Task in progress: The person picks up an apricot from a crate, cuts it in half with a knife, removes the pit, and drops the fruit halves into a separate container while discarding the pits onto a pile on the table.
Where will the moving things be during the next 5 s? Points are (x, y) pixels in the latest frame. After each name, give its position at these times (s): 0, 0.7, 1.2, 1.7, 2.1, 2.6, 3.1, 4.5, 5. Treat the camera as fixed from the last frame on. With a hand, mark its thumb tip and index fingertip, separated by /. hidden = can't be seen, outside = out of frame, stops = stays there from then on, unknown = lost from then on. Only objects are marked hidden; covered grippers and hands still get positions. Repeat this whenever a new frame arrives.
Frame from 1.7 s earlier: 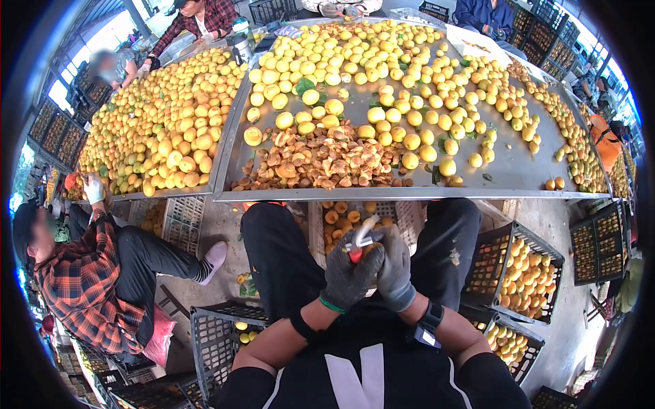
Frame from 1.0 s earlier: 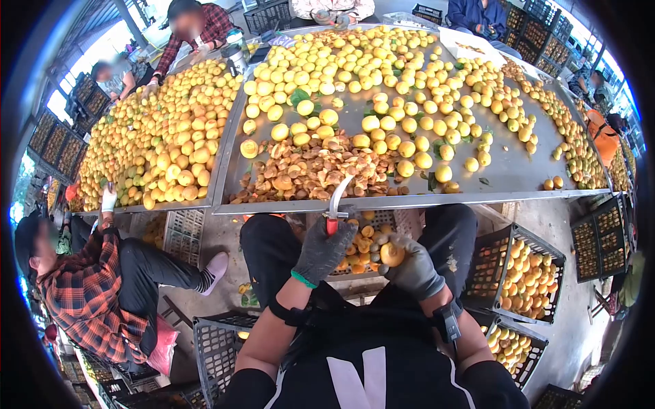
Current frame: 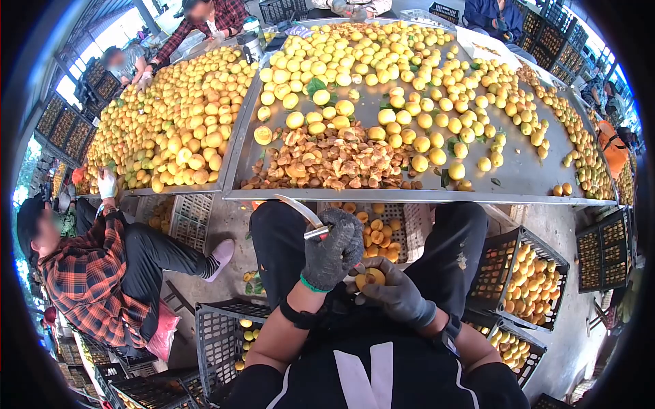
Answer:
red-handled curved knife: (316, 226) (332, 221) (326, 225) (334, 220) (280, 216) (290, 218) (294, 217) (319, 216) (323, 214)
cut apricot half: (370, 278) (371, 290) (373, 285) (374, 283) (385, 249) (381, 240) (374, 188) (296, 171) (296, 171)
left hand: (348, 224)/(351, 223) (362, 224)/(366, 229) (356, 219)/(362, 226) (351, 202)/(356, 215) (284, 203)/(294, 205) (296, 208)/(299, 218) (302, 209)/(307, 218) (338, 220)/(337, 228) (340, 215)/(341, 217)
right hand: (366, 283)/(360, 266) (363, 295)/(363, 277) (364, 295)/(368, 277) (371, 285)/(372, 274) (383, 227)/(377, 224) (371, 235)/(369, 228) (373, 160)/(370, 152) (400, 103)/(400, 101) (404, 116)/(408, 106)

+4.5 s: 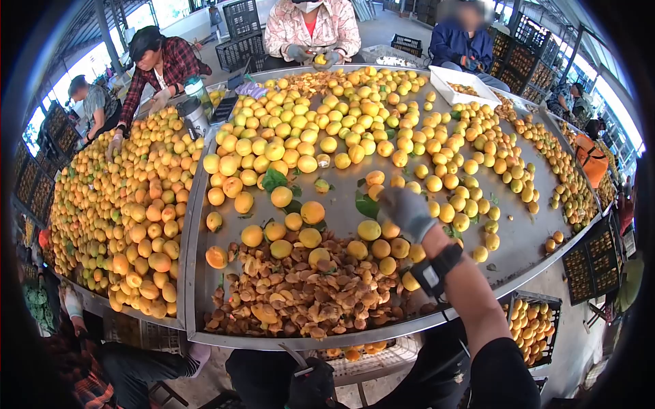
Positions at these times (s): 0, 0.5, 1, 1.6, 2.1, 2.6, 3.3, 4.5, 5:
red-handled curved knife: (303, 367) (307, 366) (316, 366) (319, 370) (358, 394) outside outside outside outside
yellow-orange apricot: (312, 212) (312, 212) (312, 212) (371, 318) (379, 396) (363, 408) outside outside outside
left hand: (325, 370)/(325, 377) (327, 367)/(328, 367) (334, 368)/(335, 368) (341, 375)/(340, 376) (365, 396)/(347, 387) outside outside outside outside
right hand: (385, 206)/(383, 200) (389, 220)/(392, 203) (335, 217)/(325, 196) (399, 301)/(364, 300) outside/(372, 380) outside/(353, 393) outside outside outside

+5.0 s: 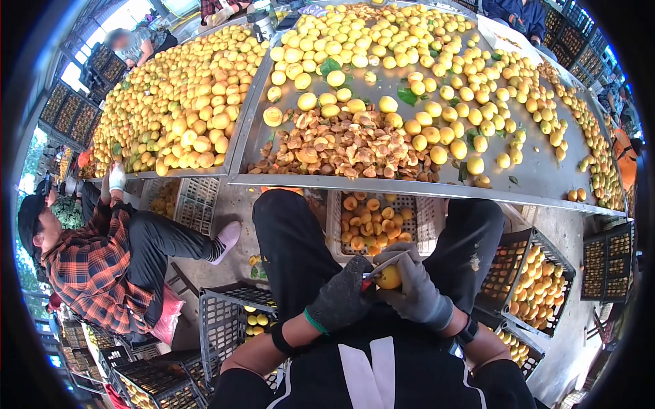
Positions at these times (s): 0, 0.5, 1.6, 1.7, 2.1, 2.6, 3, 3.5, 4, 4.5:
red-handled curved knife: (369, 277) (380, 269) (385, 270) (387, 264) (382, 268) (336, 213) (382, 271) (380, 271) (382, 265) (382, 252)
yellow-orange apricot: (388, 276) (396, 270) (402, 270) (406, 265) (402, 266) (438, 229) (427, 256) (425, 260) (423, 257) (419, 242)
left hand: (372, 288)/(370, 267) (384, 288)/(382, 261) (382, 297)/(373, 263) (387, 292)/(380, 262) (386, 288)/(388, 271) (356, 233)/(358, 222) (383, 277)/(386, 249) (367, 275)/(377, 254) (376, 270)/(382, 251) (380, 265)/(374, 244)
right hand: (377, 297)/(382, 262) (392, 280)/(395, 249) (392, 289)/(401, 248) (393, 281)/(411, 239) (395, 287)/(410, 225) (440, 239)/(426, 215) (409, 281)/(426, 239) (402, 282)/(426, 245) (406, 275)/(422, 236) (415, 254)/(417, 222)

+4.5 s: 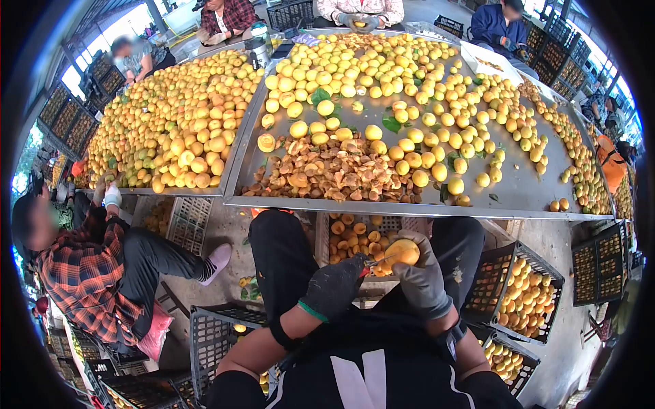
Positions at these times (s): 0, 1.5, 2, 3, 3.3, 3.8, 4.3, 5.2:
red-handled curved knife: (368, 266) (366, 268) (349, 251) (372, 250) (361, 216) (346, 211) (333, 229) (313, 233)
yellow-orange apricot: (401, 254) (387, 246) (393, 242) (386, 256) (391, 243) (401, 248) (383, 260) (362, 295)
left hand: (367, 278)/(361, 259) (361, 274)/(358, 257) (358, 270)/(350, 252) (390, 265)/(386, 244) (378, 228)/(379, 224) (362, 230)/(354, 224) (353, 244)/(360, 236) (342, 243)/(351, 225)
right hand: (398, 264)/(399, 236) (395, 253)/(382, 234) (406, 237)/(388, 233) (394, 243)/(381, 237) (405, 226)/(393, 221) (412, 249)/(400, 234) (392, 247)/(379, 243) (365, 272)/(349, 276)

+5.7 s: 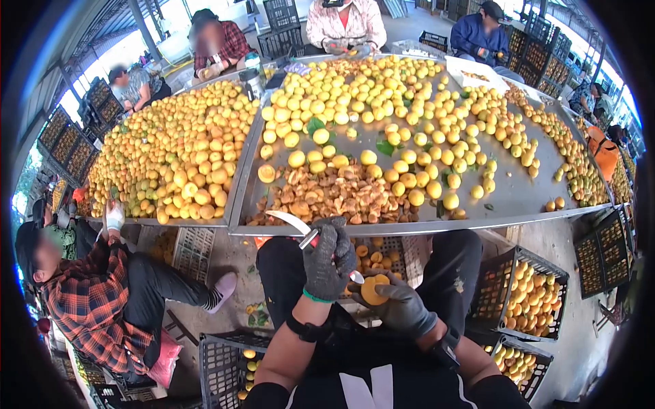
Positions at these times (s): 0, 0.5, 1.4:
red-handled curved knife: (310, 235) (324, 254) (327, 261)
yellow-orange apricot: (376, 289) (377, 300) (374, 310)
left hand: (330, 229)/(341, 224) (347, 248)/(355, 247) (353, 256)/(365, 258)
right hand: (380, 285)/(368, 271) (372, 308)/(372, 283) (366, 317)/(370, 296)

